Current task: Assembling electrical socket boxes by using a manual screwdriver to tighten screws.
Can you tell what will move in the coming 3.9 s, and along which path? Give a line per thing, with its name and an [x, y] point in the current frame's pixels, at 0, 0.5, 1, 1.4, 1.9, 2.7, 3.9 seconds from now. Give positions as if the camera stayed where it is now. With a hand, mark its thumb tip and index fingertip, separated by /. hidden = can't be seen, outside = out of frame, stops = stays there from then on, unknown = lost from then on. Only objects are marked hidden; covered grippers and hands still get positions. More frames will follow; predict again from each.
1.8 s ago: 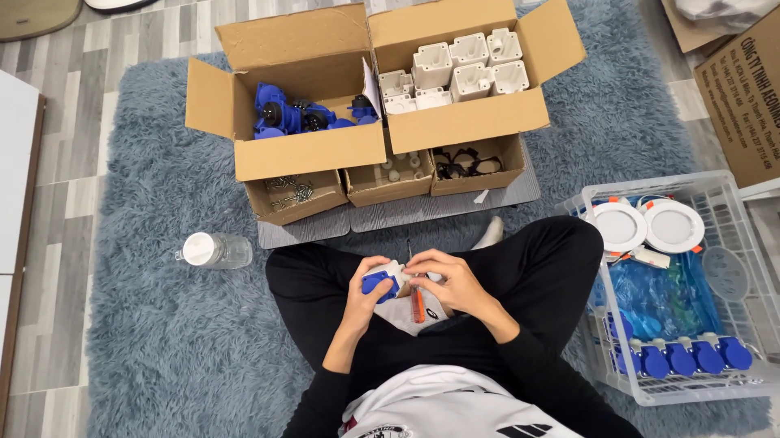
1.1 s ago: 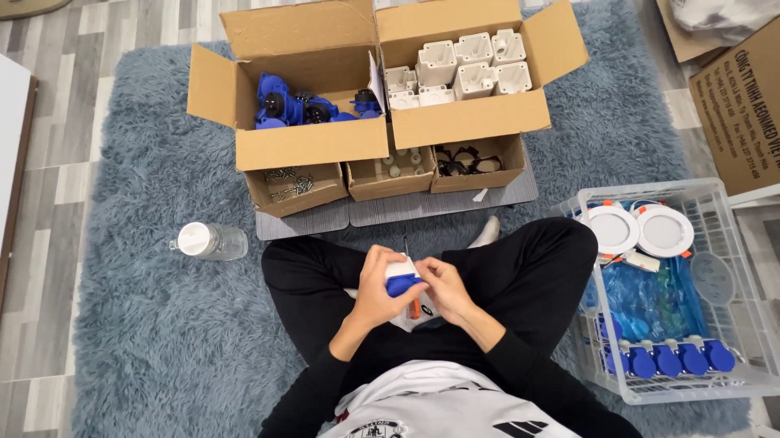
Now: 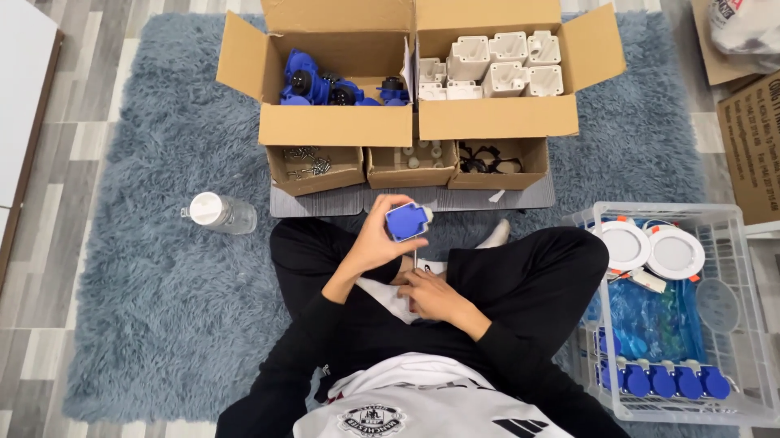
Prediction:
white socket box with blue lid: [407, 221] [415, 205] [420, 202] [413, 203] [411, 194] stops
orange-handled screwdriver: hidden [420, 264] [409, 199] [250, 155] [260, 145] [407, 194] [421, 208]
small metal screw: hidden hidden hidden hidden hidden [361, 219] [369, 238]
left hand: [428, 246]/[412, 201] [427, 225]/[408, 189] [425, 222]/[406, 187] [421, 221]/[398, 190] [401, 230]/[378, 202] [363, 222]/[364, 211] [364, 240]/[366, 236]
right hand: [419, 303]/[401, 293] [433, 276]/[427, 264] [480, 221]/[529, 204] [378, 177]/[395, 161] [383, 169]/[400, 155] [479, 220]/[514, 213] [483, 231]/[515, 215]

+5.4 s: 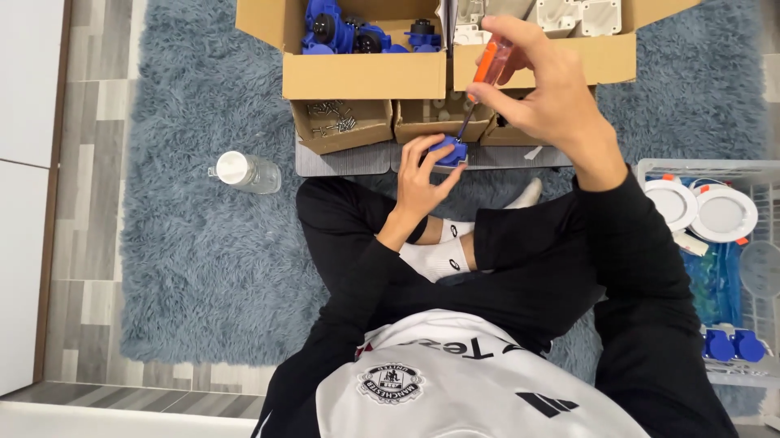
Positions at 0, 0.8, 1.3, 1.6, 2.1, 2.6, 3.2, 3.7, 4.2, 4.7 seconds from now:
right hand: [471, 90]/[486, 23] [491, 104]/[464, 33] [440, 75]/[472, 17] [492, 99]/[458, 13] [458, 91]/[470, 37] [486, 100]/[456, 25] [452, 81]/[470, 34] [494, 106]/[457, 31] [441, 82]/[465, 33] [481, 110]/[458, 31]

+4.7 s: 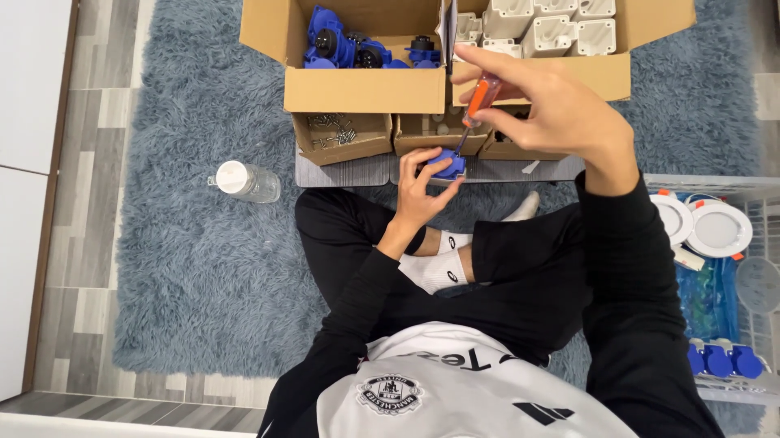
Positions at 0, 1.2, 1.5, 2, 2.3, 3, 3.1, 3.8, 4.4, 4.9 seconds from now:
orange-handled screwdriver: [470, 118] [468, 115] [476, 105] [397, 116] [402, 120] [406, 122] [406, 122] [476, 145] [492, 199] [490, 207]
small metal screw: hidden hidden hidden hidden hidden hidden hidden [368, 149] [399, 203] [396, 214]
left hand: [459, 177]/[449, 160] [459, 179]/[449, 161] [460, 178]/[450, 162] [465, 177]/[452, 165] [468, 180]/[455, 167] [444, 181]/[430, 163] [440, 182]/[426, 164] [373, 183]/[357, 154] [397, 207]/[399, 193] [396, 216]/[388, 213]
right hand: [481, 122]/[460, 48] [466, 111]/[471, 55] [485, 98]/[503, 39] [406, 123]/[418, 96] [412, 123]/[425, 98] [418, 123]/[430, 97] [419, 123]/[431, 97] [514, 147]/[546, 127] [528, 199]/[555, 182] [532, 207]/[554, 191]

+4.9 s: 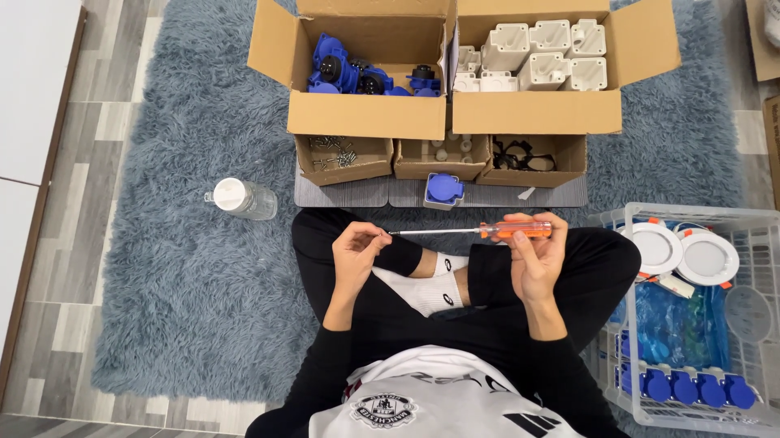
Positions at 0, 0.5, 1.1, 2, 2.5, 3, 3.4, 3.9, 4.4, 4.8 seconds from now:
orange-handled screwdriver: [480, 230] [481, 232] [479, 236] [515, 216] [498, 177] [475, 179] [471, 184] [465, 178] stops
small metal screw: [389, 234] [390, 232] [392, 237] [432, 248] [442, 203] stops
left hand: [389, 236]/[380, 232] [388, 235]/[381, 231] [395, 239]/[387, 234] [450, 259]/[441, 238] [443, 211]/[438, 190] [452, 212]/[441, 192] stops
right hand: [520, 231]/[540, 216] [521, 236]/[541, 222] [515, 238]/[537, 223] [532, 211]/[595, 163] [510, 171]/[553, 134] [492, 180]/[510, 136] [468, 173]/[498, 129] [479, 178]/[471, 126] [463, 169]/[477, 124] [451, 160]/[467, 120]

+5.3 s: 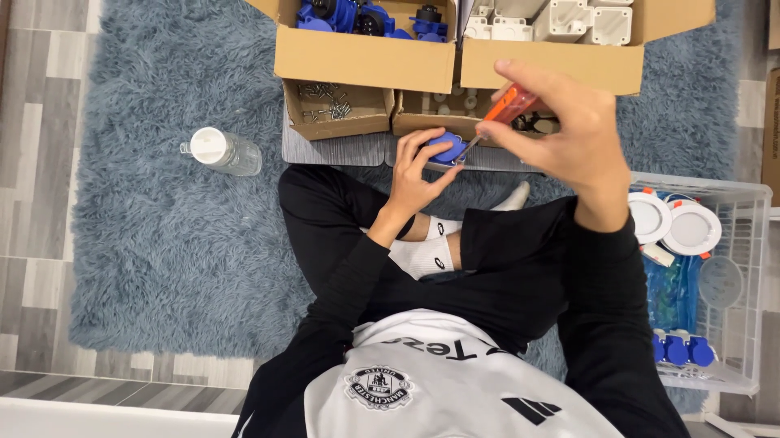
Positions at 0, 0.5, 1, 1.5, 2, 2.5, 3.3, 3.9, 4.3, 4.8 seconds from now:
orange-handled screwdriver: [487, 127] [487, 127] [486, 127] [487, 134] [487, 130] [487, 133] [489, 130] [487, 140] [489, 148] [484, 161]
small metal screw: [459, 162] [460, 163] [459, 162] [459, 163] [459, 162] [460, 162] [464, 163] [455, 164] [452, 165] [446, 170]
left hand: [460, 166]/[450, 143] [459, 167]/[450, 144] [458, 166]/[449, 143] [458, 167]/[449, 144] [458, 167]/[450, 145] [458, 168]/[450, 144] [460, 168]/[451, 145] [461, 172]/[453, 149] [466, 175]/[458, 154] [467, 179]/[458, 158]
right hand: [483, 124]/[502, 61] [487, 121]/[494, 61] [479, 118]/[504, 67] [508, 136]/[498, 54] [477, 117]/[510, 70] [506, 142]/[490, 71] [461, 115]/[496, 73] [483, 129]/[513, 86] [501, 166]/[511, 99] [489, 160]/[530, 119]

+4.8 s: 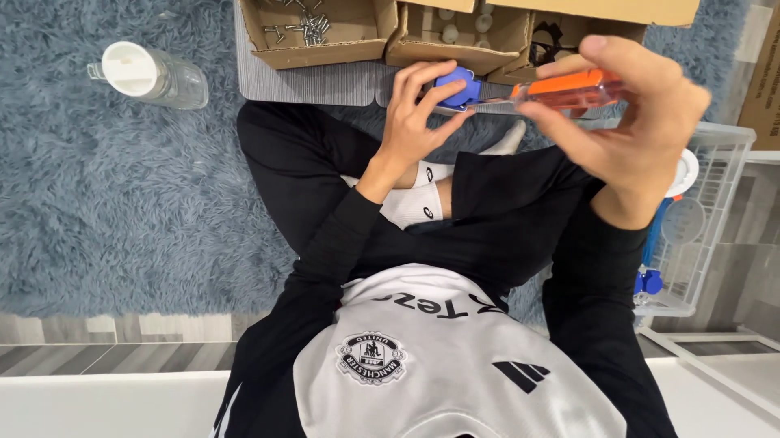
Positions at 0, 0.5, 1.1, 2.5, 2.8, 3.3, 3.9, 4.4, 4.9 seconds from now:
orange-handled screwdriver: [520, 96] [414, 12] [453, 21] [489, 161] [493, 162] [497, 168] [458, 158] [426, 113] [433, 59]
small metal screw: hidden hidden outside [384, 152] [388, 153] [395, 158] [405, 176] [429, 148] [465, 106]
left hand: [470, 109]/[464, 83] [471, 105]/[464, 79] [448, 111]/[430, 71] [378, 155]/[374, 145] [381, 155]/[376, 147] [391, 159]/[389, 150] [449, 182]/[456, 134] [438, 122]/[426, 47] [430, 62]/outside
right hand: [523, 94]/[603, 41] [447, 27]/[498, 6] [484, 39]/[539, 32] [525, 164]/[555, 157] [528, 167]/[558, 160] [532, 175]/[560, 160] [473, 158]/[503, 115] [463, 113]/[491, 75] [437, 102]/[469, 68]

